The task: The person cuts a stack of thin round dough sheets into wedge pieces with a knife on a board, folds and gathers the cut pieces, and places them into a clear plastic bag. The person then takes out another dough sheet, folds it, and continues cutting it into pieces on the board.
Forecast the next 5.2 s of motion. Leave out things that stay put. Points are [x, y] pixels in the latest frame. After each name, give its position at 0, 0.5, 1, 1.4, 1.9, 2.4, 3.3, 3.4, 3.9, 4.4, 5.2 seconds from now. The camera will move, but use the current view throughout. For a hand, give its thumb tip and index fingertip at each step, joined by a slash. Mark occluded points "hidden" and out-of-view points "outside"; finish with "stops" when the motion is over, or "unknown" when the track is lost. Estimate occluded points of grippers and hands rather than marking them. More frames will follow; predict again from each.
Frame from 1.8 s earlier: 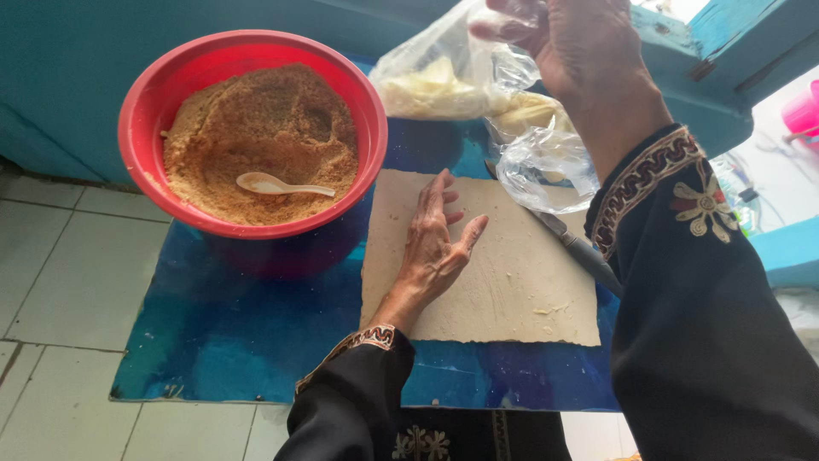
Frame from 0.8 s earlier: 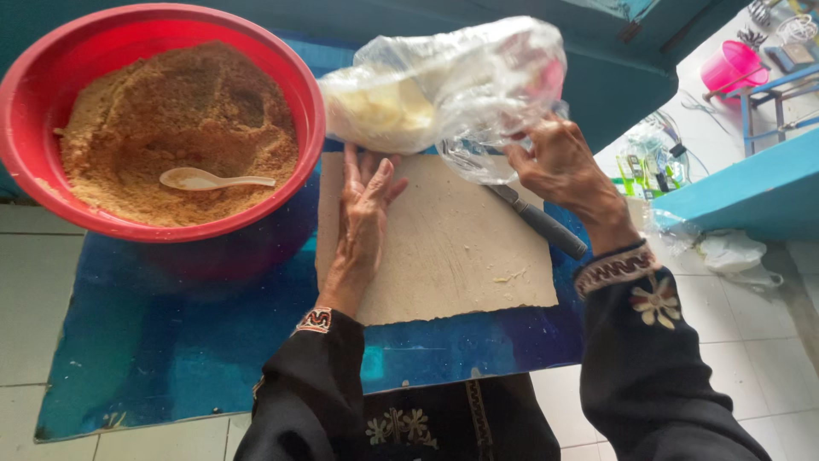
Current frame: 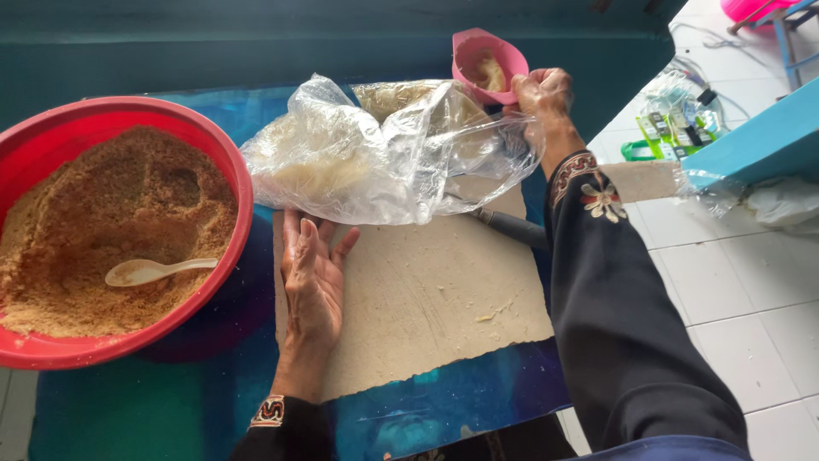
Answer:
clear plastic bag of pale dough sheets: [343, 160] [343, 160] [343, 160] [349, 155] [352, 154] [350, 143] [371, 135] [366, 136] [379, 123] [377, 127] [383, 146]
clear plastic bag of darker dough: [454, 134] [454, 134] [454, 134] [420, 101] [447, 103] [508, 119] stops
small pink bowl: [489, 68] [577, 94] [603, 320] [570, 327] stops
left hand: [306, 226]/[292, 194] [310, 226]/[293, 190] [312, 223]/[295, 188] [310, 223]/[296, 187] [321, 218]/[302, 191] [315, 215]/[312, 181] [313, 217]/[314, 190] [333, 213]/[312, 188] [369, 204]/[309, 160] [361, 198]/[300, 158] [357, 193]/[304, 170]
right hand: [508, 63]/[523, 64] [614, 91]/[615, 88] [636, 300]/[637, 263] [448, 173]/[447, 116] [504, 130]/[485, 71] [392, 170]/[363, 140] [367, 176]/[331, 147] [367, 174]/[332, 146] [371, 145]/[348, 132] [369, 142]/[361, 128] [379, 179]/[357, 143]

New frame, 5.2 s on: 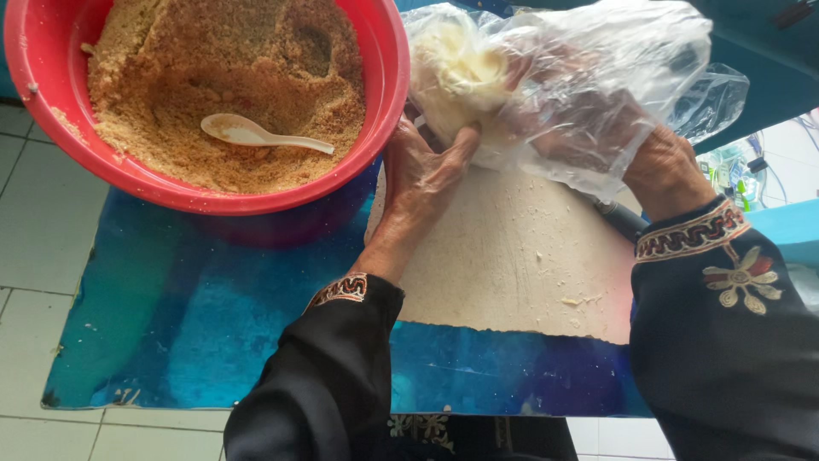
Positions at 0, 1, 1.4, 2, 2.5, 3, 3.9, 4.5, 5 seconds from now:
clear plastic bag of pale dough sheets: [525, 87] [529, 91] [553, 106] [549, 109] [572, 122] [580, 133] [548, 155] [562, 116] outside
stack of round dough sheets: [471, 70] [467, 84] [497, 100] [488, 101] [521, 120] [586, 109] [598, 217] outside outside
left hand: [476, 129]/[422, 84] [493, 129]/[416, 71] [482, 106]/[426, 71] [481, 126]/[411, 68] [481, 113]/[418, 56] [446, 118]/[428, 68] [441, 114]/[429, 86] [476, 122]/[426, 66] [472, 42]/outside
right hand: [506, 123]/[504, 73] [526, 84]/[511, 52] [516, 99]/[512, 78] [545, 91]/[516, 87] [586, 89]/[560, 66] [721, 102]/[662, 82] [689, 209]/[673, 186] [721, 395]/[707, 375] outside/[702, 450]

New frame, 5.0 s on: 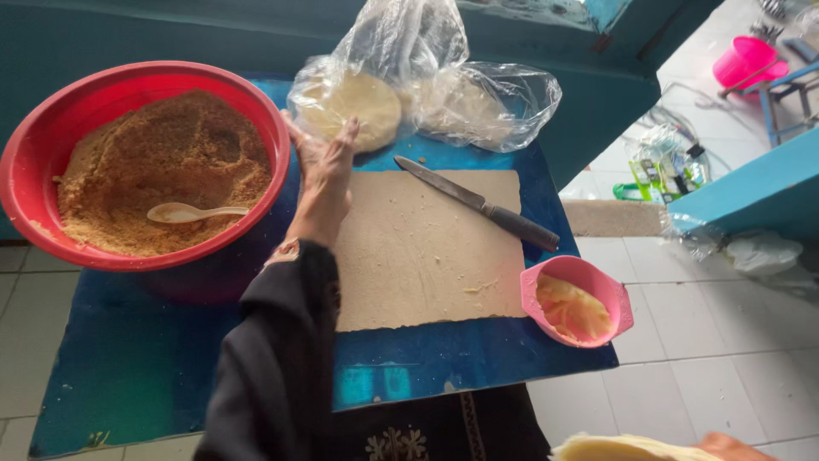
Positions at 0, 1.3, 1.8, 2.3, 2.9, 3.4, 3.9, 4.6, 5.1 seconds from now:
stack of round dough sheets: [633, 449] [335, 445] outside outside outside [351, 454] [352, 460] outside [309, 448]
thin dough sheet: hidden hidden hidden outside outside outside [348, 436] [382, 411] [423, 357]
left hand: [355, 115]/[281, 100] outside/[321, 400] outside/[341, 413] outside/[350, 450] outside outside outside outside outside/[252, 437]
right hand: [633, 407]/[619, 395] outside/[405, 436] outside outside outside/[356, 449] outside [376, 419]/[374, 412] [394, 400]/[398, 366] [474, 306]/[469, 296]

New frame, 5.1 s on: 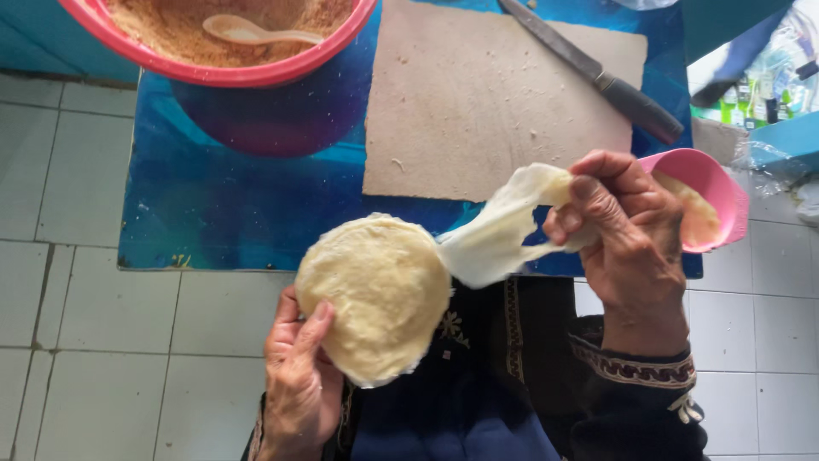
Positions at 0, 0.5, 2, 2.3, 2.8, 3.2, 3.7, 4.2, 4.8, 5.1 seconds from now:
black-handled knife: [595, 74] [595, 74] [595, 74] [595, 74] [595, 74] [592, 60] [658, 109] [559, 153] [507, 139] [512, 167]
stack of round dough sheets: [374, 298] [288, 209] stops
thin dough sheet: [509, 228] [496, 80] [521, 152] [513, 175] [474, 117] [473, 120] [471, 122] [478, 122] stops
left hand: [322, 307]/[323, 280] [235, 208]/[235, 188] [494, 207]/[469, 121] [471, 155]/[466, 140] [450, 172]/[462, 153] [443, 181]/[464, 154] [473, 208]/[462, 178] [448, 146]/[453, 108] [440, 136]/[443, 82] [452, 140]/[443, 81]
right hand: [586, 179]/[578, 169] [507, 118]/[507, 92] [564, 142]/[542, 145] [580, 143]/[552, 135] [563, 128]/[555, 111] [615, 112]/[621, 80] [655, 187]/[664, 136] [537, 230]/[542, 175] [484, 208]/[492, 154] [492, 242]/[495, 189]

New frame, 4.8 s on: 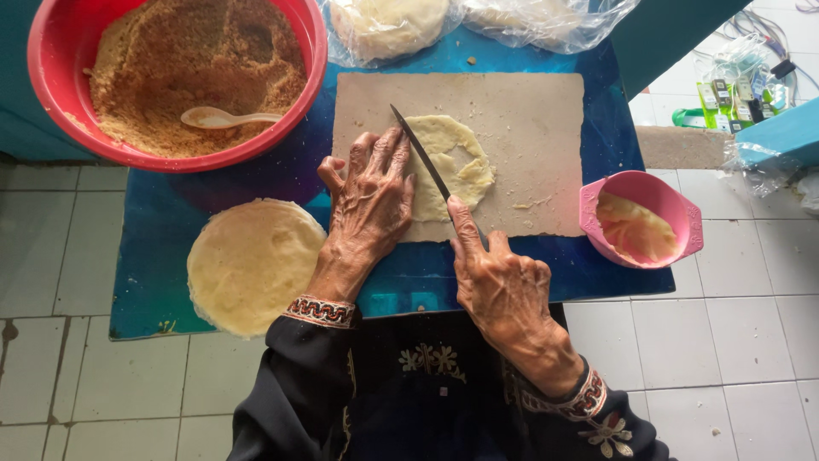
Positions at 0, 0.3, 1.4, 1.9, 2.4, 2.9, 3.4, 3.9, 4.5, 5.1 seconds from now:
black-handled knife: [442, 190] [449, 213] [498, 273] [487, 242] [463, 195] [456, 185] [517, 159] [536, 155] [534, 152] [528, 158]
thin dough sheet: [438, 166] [438, 166] [438, 166] [444, 160] [455, 141] [462, 133] stops
cut dough piece: hidden hidden hidden [422, 188] [422, 188] [422, 188] [409, 183] [425, 140] [397, 145] [397, 176]
left hand: [408, 183]/[403, 136] [420, 185]/[404, 135] [419, 189]/[392, 129] [417, 190]/[391, 133] [418, 192]/[393, 135] [412, 183]/[389, 127] [391, 146]/[381, 119] [384, 93]/[378, 96] [353, 136]/[348, 128] [360, 211]/[311, 178]
right hand: [455, 246]/[453, 196] [467, 277]/[460, 228] [533, 345]/[533, 292] [512, 305]/[515, 254] [490, 253]/[491, 202] [487, 247]/[490, 196] [504, 226]/[512, 181] stops

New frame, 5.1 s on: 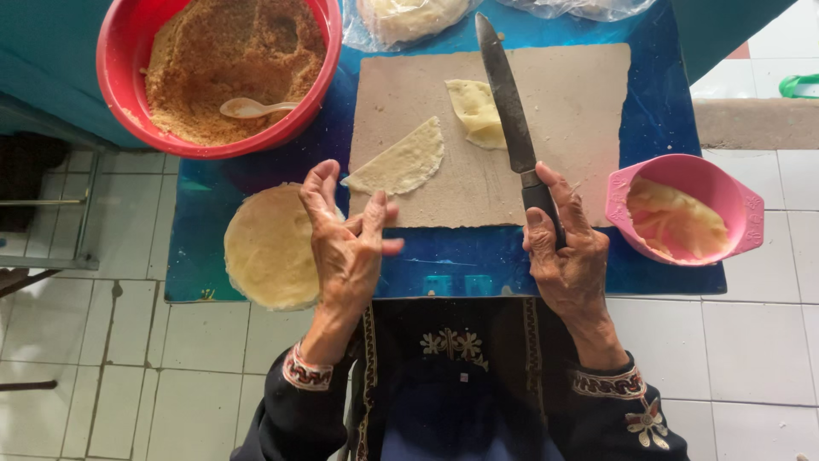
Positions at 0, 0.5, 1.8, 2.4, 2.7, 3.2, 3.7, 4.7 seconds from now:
black-handled knife: [518, 141] [491, 165] [451, 214] [508, 274] [489, 240] [476, 222] [477, 184] [508, 70]
cut dough piece: [399, 161] [381, 164] [329, 187] stops
small dough wedge: hidden hidden hidden [429, 147] [429, 145] [426, 143] [427, 130] [448, 125]
left hand: [379, 195]/[335, 163] [437, 213]/[397, 167] [451, 226]/[406, 167] [445, 224]/[406, 167] [444, 224]/[405, 167] [446, 225]/[406, 171] [446, 225]/[405, 170] [448, 228]/[410, 179]
right hand: [527, 214]/[544, 166] [516, 232]/[527, 177] [487, 284]/[476, 232] [542, 348]/[535, 284] [521, 302]/[517, 248] [506, 283]/[501, 229] [501, 245]/[498, 189] [495, 111]/[498, 97]

